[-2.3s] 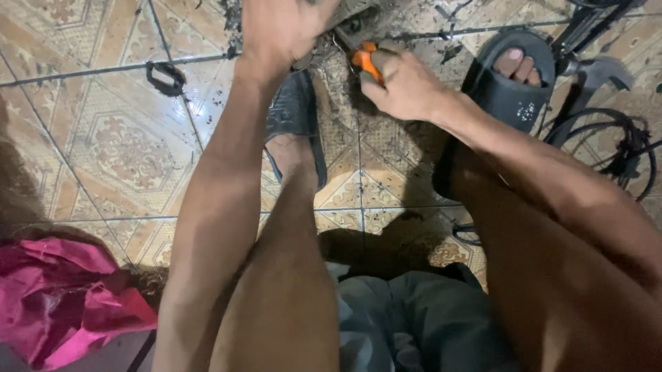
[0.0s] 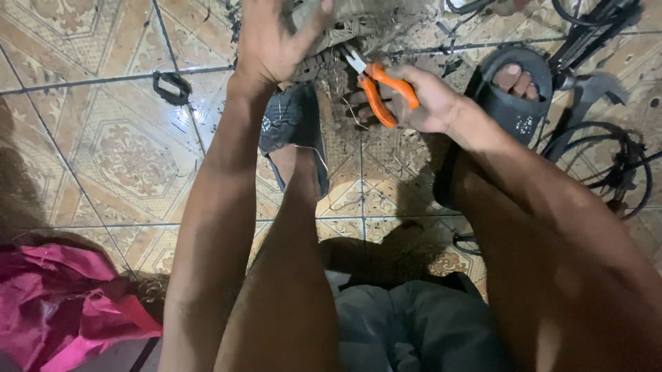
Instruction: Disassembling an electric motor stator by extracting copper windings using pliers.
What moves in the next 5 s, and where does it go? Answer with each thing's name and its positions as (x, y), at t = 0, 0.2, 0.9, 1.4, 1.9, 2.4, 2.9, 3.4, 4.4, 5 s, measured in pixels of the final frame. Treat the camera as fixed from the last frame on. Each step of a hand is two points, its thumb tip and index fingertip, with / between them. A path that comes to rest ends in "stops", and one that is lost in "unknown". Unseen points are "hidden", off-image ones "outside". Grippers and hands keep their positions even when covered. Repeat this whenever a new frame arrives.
grey electric motor stator: hidden (338, 20) (340, 16) (336, 9) (334, 8) outside (335, 7) stops
right hand: (389, 70)/(361, 74) (377, 64)/(356, 72) (366, 94)/(366, 95) (379, 82)/(373, 94) (386, 63)/(368, 78) (379, 75)/(365, 90) (386, 63)/(368, 74) (374, 89)/(381, 104) (386, 62)/(375, 78) (384, 68)/(367, 83)

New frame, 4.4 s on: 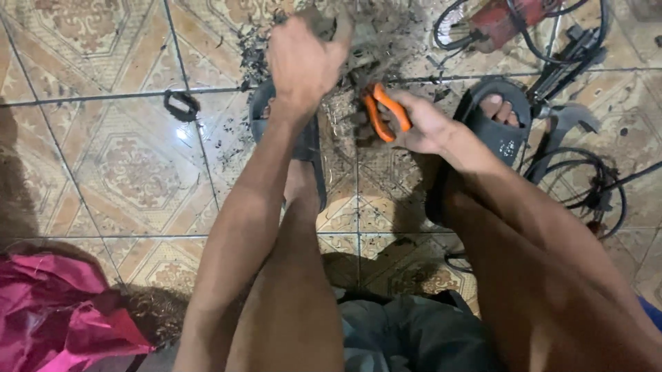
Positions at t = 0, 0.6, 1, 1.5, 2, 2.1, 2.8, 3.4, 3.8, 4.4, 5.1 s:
orange-handled needle-nose pliers: (373, 95) (373, 103) (377, 104) (372, 100) (373, 104) (374, 112) (361, 117) (427, 143) (439, 180) (445, 121) (408, 141)
grey electric motor stator: (348, 43) (347, 44) (347, 48) (346, 47) (347, 47) (350, 49) (341, 40) (350, 67) (353, 75) (331, 50) (321, 44)
left hand: (348, 9)/(324, 49) (348, 12)/(327, 49) (350, 17)/(325, 60) (347, 18)/(329, 59) (354, 26)/(334, 55) (353, 24)/(333, 56) (347, 22)/(327, 48) (369, 51)/(336, 67) (367, 62)/(344, 64) (318, 10)/(305, 45) outside/(301, 36)
right hand: (387, 93)/(377, 107) (385, 98)/(369, 111) (388, 98)/(380, 109) (382, 97)/(371, 112) (387, 121)/(395, 102) (376, 131)/(388, 131) (371, 128)/(384, 115) (445, 152)/(446, 156) (466, 169)/(464, 185) (443, 134)/(440, 139) (427, 152)/(430, 161)

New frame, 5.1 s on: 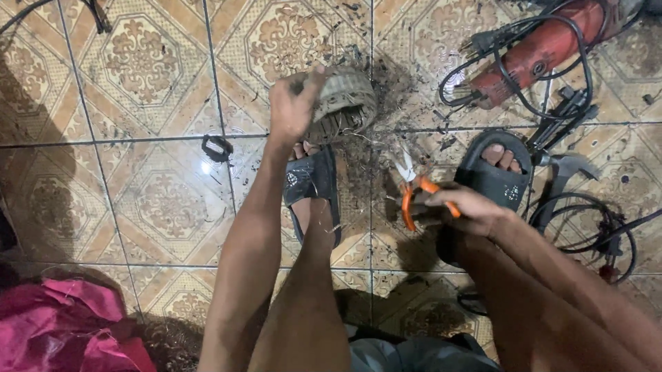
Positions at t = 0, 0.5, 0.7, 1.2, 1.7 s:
orange-handled needle-nose pliers: (415, 185) (382, 158) stops
right hand: (432, 196)/(436, 204) (397, 172)/(386, 169) (401, 173)/(385, 156) (396, 172)/(381, 165) (401, 174)/(388, 167)

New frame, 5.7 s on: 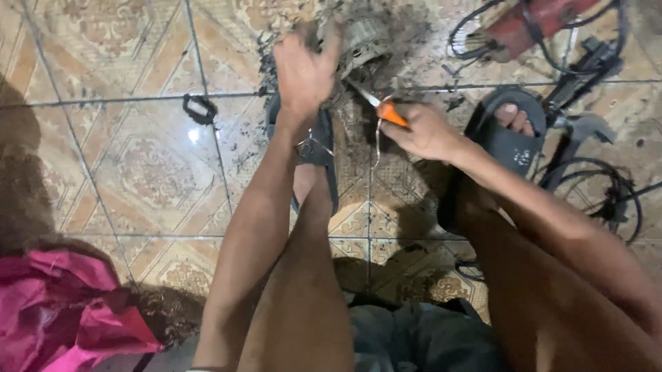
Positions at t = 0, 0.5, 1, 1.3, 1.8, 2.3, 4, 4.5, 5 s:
orange-handled needle-nose pliers: (385, 110) (395, 101) (378, 84) (395, 99) (378, 97) (373, 92) (363, 98) (380, 115) (369, 97)
grey electric motor stator: (352, 46) (349, 45) (350, 45) (354, 49) (355, 44) (367, 49) (357, 47) (368, 58) (362, 57)
left hand: (336, 18)/(325, 36) (331, 26)/(333, 32) (337, 22)/(333, 31) (331, 22)/(337, 31) (350, 27)/(337, 57) (359, 28)/(337, 56) (343, 33)/(328, 23) (347, 34)/(339, 53) (337, 38)/(334, 56)
right hand: (390, 124)/(397, 127) (400, 123)/(401, 115) (385, 83)/(377, 87) (400, 102)/(385, 108) (381, 98)/(370, 103) (370, 109)/(374, 119) (370, 117)/(378, 96) (387, 128)/(382, 134) (383, 93)/(368, 106)

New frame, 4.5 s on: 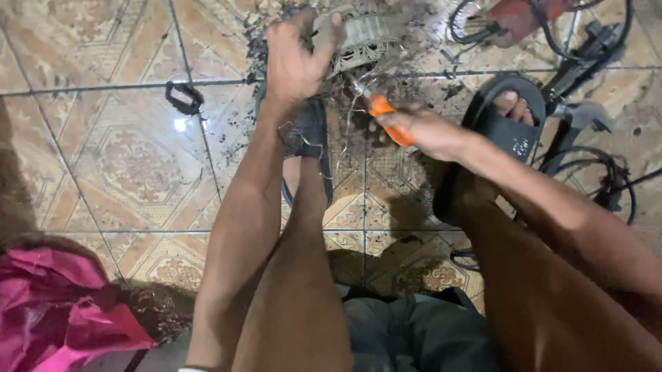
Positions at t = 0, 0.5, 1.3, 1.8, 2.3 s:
orange-handled needle-nose pliers: (376, 104) (364, 85) (359, 83) (379, 71) (362, 76)
grey electric motor stator: (360, 44) (354, 43) (359, 33) (363, 23) (355, 50)
left hand: (336, 20)/(329, 40) (325, 24)/(324, 43) (384, 13)/(335, 11) (371, 3)/(325, 1) (372, 27)/(346, 30)
right hand: (383, 118)/(378, 123) (379, 81)/(363, 95) (361, 98)/(365, 113) (386, 68)/(367, 78) (365, 91)/(370, 118)

